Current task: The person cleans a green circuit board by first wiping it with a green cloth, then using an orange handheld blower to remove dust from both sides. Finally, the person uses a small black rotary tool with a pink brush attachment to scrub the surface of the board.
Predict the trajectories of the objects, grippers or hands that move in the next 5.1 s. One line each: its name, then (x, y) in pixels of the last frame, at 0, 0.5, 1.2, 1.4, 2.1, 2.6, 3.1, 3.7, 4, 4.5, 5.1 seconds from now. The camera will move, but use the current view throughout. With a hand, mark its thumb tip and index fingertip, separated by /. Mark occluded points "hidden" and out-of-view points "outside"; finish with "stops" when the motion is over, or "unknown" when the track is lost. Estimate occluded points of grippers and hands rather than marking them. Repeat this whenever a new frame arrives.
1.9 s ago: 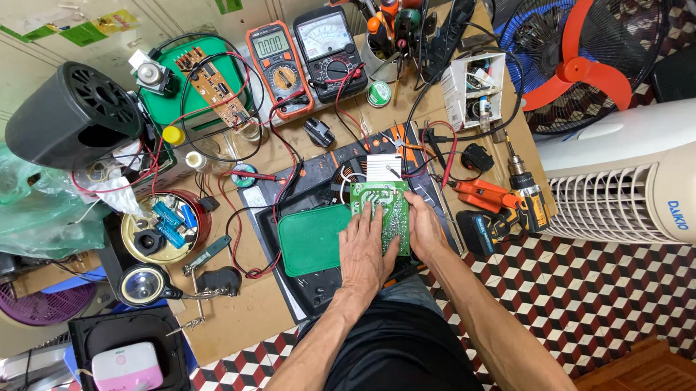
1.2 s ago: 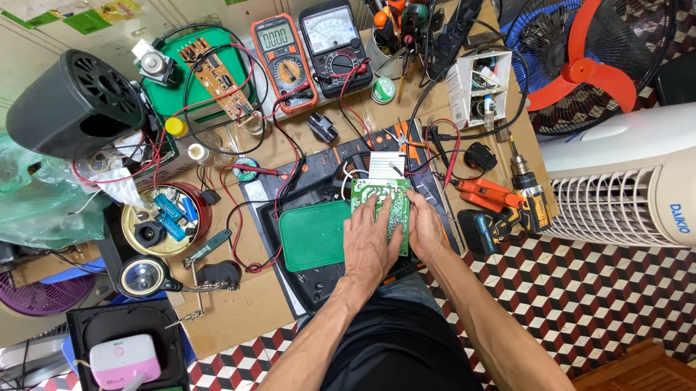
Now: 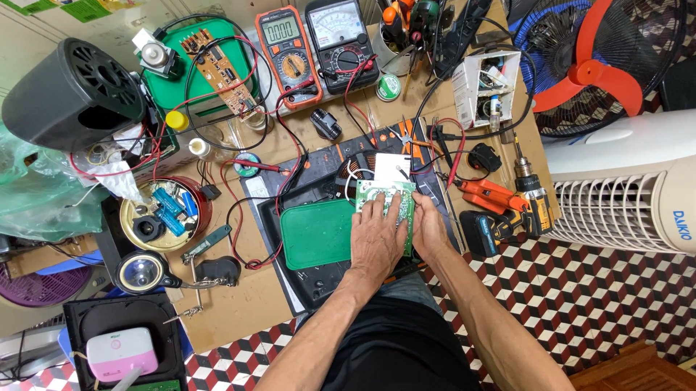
left hand: (406, 224)/(396, 195) (408, 225)/(396, 193) (351, 234)/(327, 206) (366, 247)/(338, 211) (369, 249)/(335, 212) (371, 248)/(335, 213) (371, 249)/(336, 214) (371, 249)/(336, 214) (372, 249)/(337, 215) (372, 250)/(338, 216) (361, 211)/(344, 198)
right hand: (417, 192)/(398, 190) (417, 192)/(400, 190) (398, 202)/(394, 192) (397, 200)/(392, 192) (396, 198)/(390, 189) (389, 206)/(385, 190) (390, 204)/(381, 193) (391, 208)/(378, 196) (392, 205)/(379, 196) (392, 206)/(379, 198) (398, 203)/(382, 195)

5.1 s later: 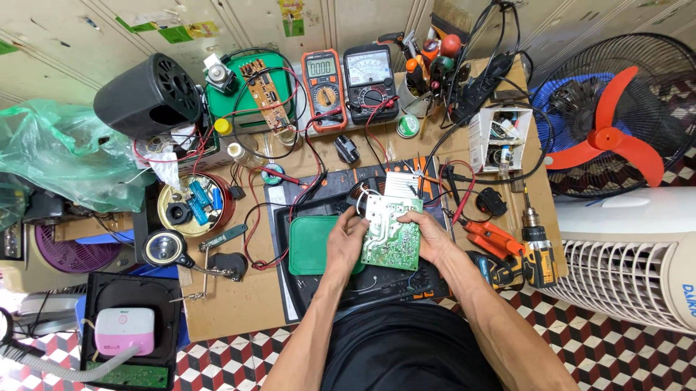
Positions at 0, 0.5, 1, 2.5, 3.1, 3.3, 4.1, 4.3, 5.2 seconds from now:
left hand: (366, 222)/(354, 209) (378, 213)/(381, 207) (379, 211)/(378, 209) (384, 227)/(380, 203) (380, 221)/(381, 206) (376, 218)/(381, 207) (378, 199)/(380, 195) (377, 200)/(379, 197) (373, 202)/(376, 199)
right hand: (401, 220)/(388, 211) (402, 215)/(394, 205) (402, 214)/(394, 206) (405, 216)/(399, 205) (405, 217)/(400, 207) (406, 217)/(400, 207) (407, 214)/(401, 204) (408, 211)/(401, 200) (416, 202)/(409, 197)

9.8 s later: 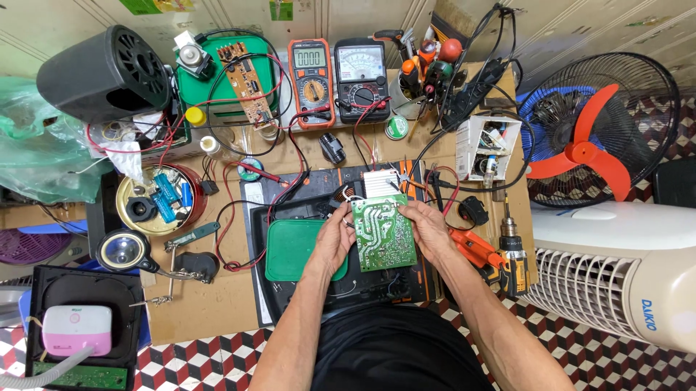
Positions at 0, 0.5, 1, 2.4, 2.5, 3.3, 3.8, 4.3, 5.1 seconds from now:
green circuit board with heatsink: (384, 229) (386, 230) (385, 231) (386, 231) (386, 231) (386, 229) (388, 228) (382, 225) (326, 242)
left hand: (345, 204)/(358, 204) (348, 205)/(359, 207) (362, 212)/(362, 207) (361, 213)/(364, 209) (361, 213)/(364, 209) (360, 211)/(363, 207) (361, 212)/(364, 208) (381, 233)/(368, 208) (311, 241)/(307, 222)
right hand: (401, 209)/(397, 206) (403, 210)/(401, 209) (404, 211)/(402, 209) (404, 212)/(403, 209) (403, 211)/(401, 208) (406, 209)/(403, 206) (404, 206)/(401, 205) (392, 205)/(388, 203) (339, 243)/(322, 230)

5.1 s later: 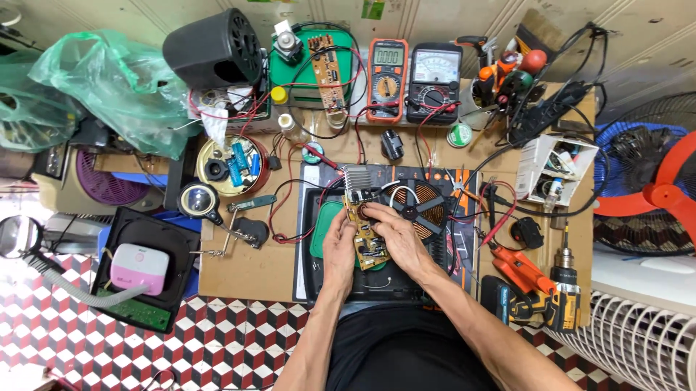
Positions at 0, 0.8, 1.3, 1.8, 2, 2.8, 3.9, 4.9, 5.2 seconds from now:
green circuit board with heatsink: (365, 226) (356, 227) (355, 227) (355, 227) (353, 227) (368, 215) (426, 221) (355, 227) (361, 226)
left hand: (352, 222)/(351, 205) (336, 211)/(343, 211) (340, 211)/(345, 211) (342, 209)/(344, 211) (341, 209)/(341, 209) (371, 230)/(364, 208) (402, 247)/(391, 222) (330, 199)/(337, 195) (345, 217)/(343, 208)
right hand: (378, 228)/(365, 214) (367, 246)/(351, 236) (369, 246)/(352, 236) (367, 245)/(351, 236) (366, 245)/(349, 236) (371, 220)/(371, 203) (455, 208)/(445, 202) (362, 234)/(355, 220) (376, 232)/(372, 222)

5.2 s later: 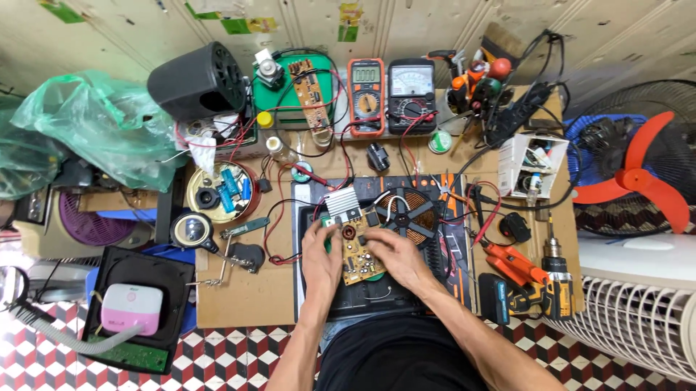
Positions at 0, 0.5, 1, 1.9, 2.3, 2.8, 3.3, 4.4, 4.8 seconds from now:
green circuit board with heatsink: (355, 242) (355, 238) (352, 237) (402, 212) (413, 199) (450, 217) (450, 198) (437, 247) (441, 255)
green rounded rectangular pad: (335, 245) (335, 245) (324, 254) (237, 322) (239, 302) (257, 310) stops
left hand: (338, 235)/(335, 227) (309, 256)/(303, 255) (328, 255)/(320, 255) (231, 337)/(236, 335) (229, 322)/(231, 316) (405, 239)/(418, 248) (456, 205)/(453, 215) (424, 256)/(423, 243) (427, 264)/(426, 249)
right hand: (370, 246)/(365, 237) (387, 247)/(388, 245) (379, 253)/(378, 250) (430, 232)/(425, 229) (443, 226)/(429, 221) (433, 260)/(419, 260) (490, 222)/(472, 230) (465, 239)/(450, 232) (460, 250)/(449, 237)

